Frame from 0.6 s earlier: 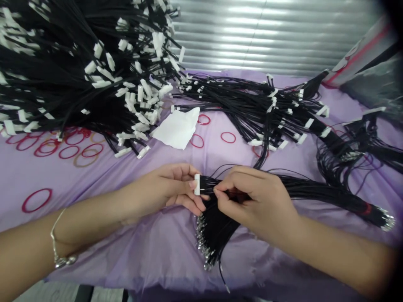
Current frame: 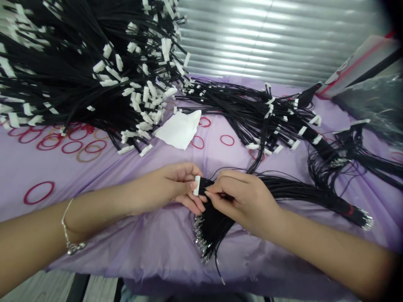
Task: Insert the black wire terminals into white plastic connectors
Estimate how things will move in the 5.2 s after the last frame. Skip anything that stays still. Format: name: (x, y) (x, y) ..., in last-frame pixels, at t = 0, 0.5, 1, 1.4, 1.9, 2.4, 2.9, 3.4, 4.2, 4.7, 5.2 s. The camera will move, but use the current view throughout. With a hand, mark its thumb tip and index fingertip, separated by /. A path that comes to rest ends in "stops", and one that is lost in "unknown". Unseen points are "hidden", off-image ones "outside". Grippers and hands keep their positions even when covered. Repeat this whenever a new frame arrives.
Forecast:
black wire with metal terminal: hidden hidden (215, 195) (213, 187) (214, 188) (214, 189) (214, 187) (212, 187) (209, 185) (208, 189) (211, 188)
right hand: (211, 193)/(209, 197) (219, 209)/(214, 212) (220, 197)/(223, 203) (219, 191)/(220, 198) (218, 190)/(220, 199) (218, 190)/(220, 197) (219, 188)/(218, 196) (218, 190)/(218, 197) (214, 188)/(214, 193) (214, 190)/(218, 198) (213, 187)/(215, 196)

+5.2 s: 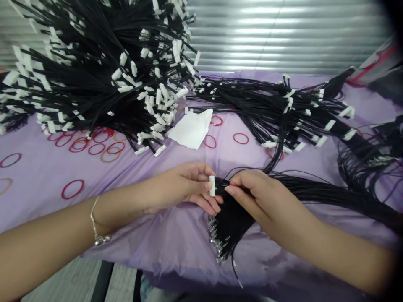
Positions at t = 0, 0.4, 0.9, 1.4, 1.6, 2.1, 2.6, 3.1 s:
white plastic connector with black wires: (213, 186) (211, 186) (213, 182) (213, 182) (213, 181) (213, 183) (212, 186) (221, 176)
left hand: (218, 188)/(216, 183) (215, 187)/(216, 183) (219, 184)/(216, 179) (218, 184)/(218, 178) (220, 184)/(218, 178) (221, 185)/(217, 180) (219, 186)/(215, 182) (202, 188)/(222, 183)
right hand: (228, 187)/(229, 196) (227, 190)/(229, 197) (229, 185)/(229, 194) (229, 184)/(229, 191) (229, 184)/(228, 191) (227, 189)/(229, 193) (222, 189)/(224, 197) (279, 166)/(261, 161)

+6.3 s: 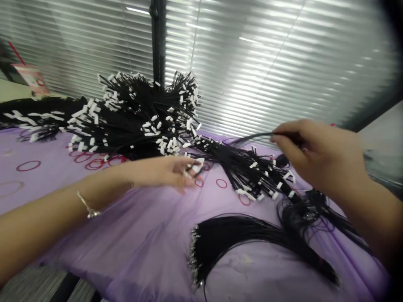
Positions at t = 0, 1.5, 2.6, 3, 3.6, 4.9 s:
white plastic connector with black wires: (195, 167) (199, 191) (212, 205) (213, 205) (212, 207) (212, 215)
black wire with metal terminal: hidden hidden (225, 205) (227, 206) (226, 208) (217, 213)
left hand: (197, 176)/(206, 166) (205, 190)/(208, 192) (218, 207)/(218, 210) (219, 207)/(218, 210) (216, 208)/(216, 210) (217, 221)/(219, 221)
right hand: (277, 138)/(272, 134) (214, 237)/(209, 237) (228, 208)/(227, 214) (231, 209)/(231, 214) (231, 212)/(231, 217) (221, 216)/(220, 224)

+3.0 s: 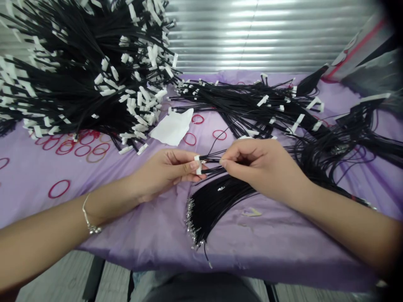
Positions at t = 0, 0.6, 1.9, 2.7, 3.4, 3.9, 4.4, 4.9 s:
white plastic connector with black wires: (198, 165) (200, 166) (201, 176) (193, 151) (191, 154) (192, 154) (196, 160) (199, 165)
black wire with metal terminal: (220, 161) (219, 164) (209, 172) hidden hidden hidden hidden hidden
black wire with metal terminal: hidden hidden hidden hidden (214, 166) (214, 184) (215, 166) (218, 164)
left hand: (207, 166)/(206, 170) (204, 167)/(205, 169) (207, 181)/(210, 181) (194, 152)/(193, 150) (197, 151)/(196, 152) (196, 153)/(198, 152) (200, 160)/(203, 163) (203, 165)/(206, 166)
right hand: (225, 164)/(226, 170) (225, 168)/(225, 174) (214, 174)/(213, 183) (217, 176)/(205, 166) (219, 170)/(217, 174) (218, 182)/(217, 187) (220, 168)/(218, 175) (224, 166)/(225, 176)

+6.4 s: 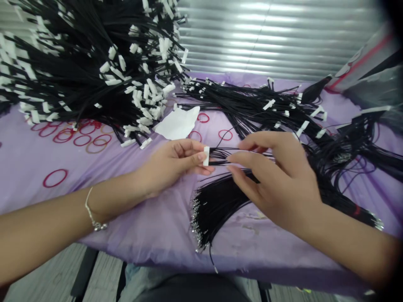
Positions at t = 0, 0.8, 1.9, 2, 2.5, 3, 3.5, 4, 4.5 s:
white plastic connector with black wires: (207, 156) (203, 160) (203, 167) (204, 168) (201, 157) (202, 159) (203, 165) (202, 160) (201, 159)
black wire with metal terminal: (227, 164) (217, 168) (218, 167) (216, 168) hidden hidden hidden hidden hidden
black wire with metal terminal: hidden hidden hidden hidden hidden (216, 177) (217, 169) (222, 169) (217, 172)
left hand: (211, 156)/(208, 157) (205, 159)/(209, 156) (210, 166)/(212, 165) (211, 167)/(211, 167) (203, 157)/(204, 158) (203, 158)/(204, 158) (207, 166)/(210, 165) (203, 160)/(208, 158) (203, 160)/(206, 155)
right hand: (230, 169)/(224, 163) (223, 170)/(221, 175) (224, 169)/(223, 177) (222, 172)/(221, 179) (218, 187)/(215, 187) (222, 178)/(219, 182) (221, 172)/(222, 181) (223, 173)/(217, 164) (223, 174)/(217, 177)

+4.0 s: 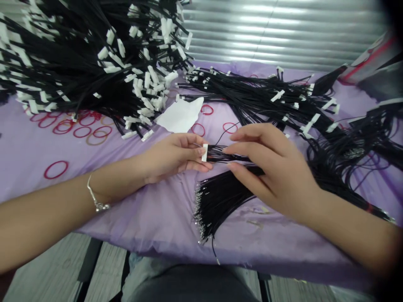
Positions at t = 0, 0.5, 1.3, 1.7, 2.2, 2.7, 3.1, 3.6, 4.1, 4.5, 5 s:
white plastic connector with black wires: (205, 153) (204, 152) (205, 156) (206, 157) (207, 158) (208, 138) (210, 149) (208, 156) (209, 163) stops
black wire with metal terminal: (227, 163) (221, 166) (224, 161) (222, 161) (215, 161) hidden hidden hidden hidden hidden hidden
black wire with metal terminal: hidden hidden hidden hidden hidden hidden hidden (216, 176) (248, 157) (243, 160) (235, 155)
left hand: (206, 154)/(211, 151) (206, 153)/(209, 148) (208, 155)/(211, 153) (211, 157)/(212, 154) (210, 159)/(214, 157) (210, 146)/(223, 128) (210, 157)/(213, 147) (209, 165)/(212, 161) (220, 165)/(214, 167) stops
right hand: (228, 167)/(221, 157) (228, 168)/(221, 171) (229, 163)/(231, 172) (228, 165)/(228, 173) (220, 165)/(219, 172) (221, 181)/(213, 170) (217, 187)/(213, 186) (224, 181)/(218, 181) (238, 169)/(241, 177) (237, 171)/(241, 180) (230, 161)/(230, 167)

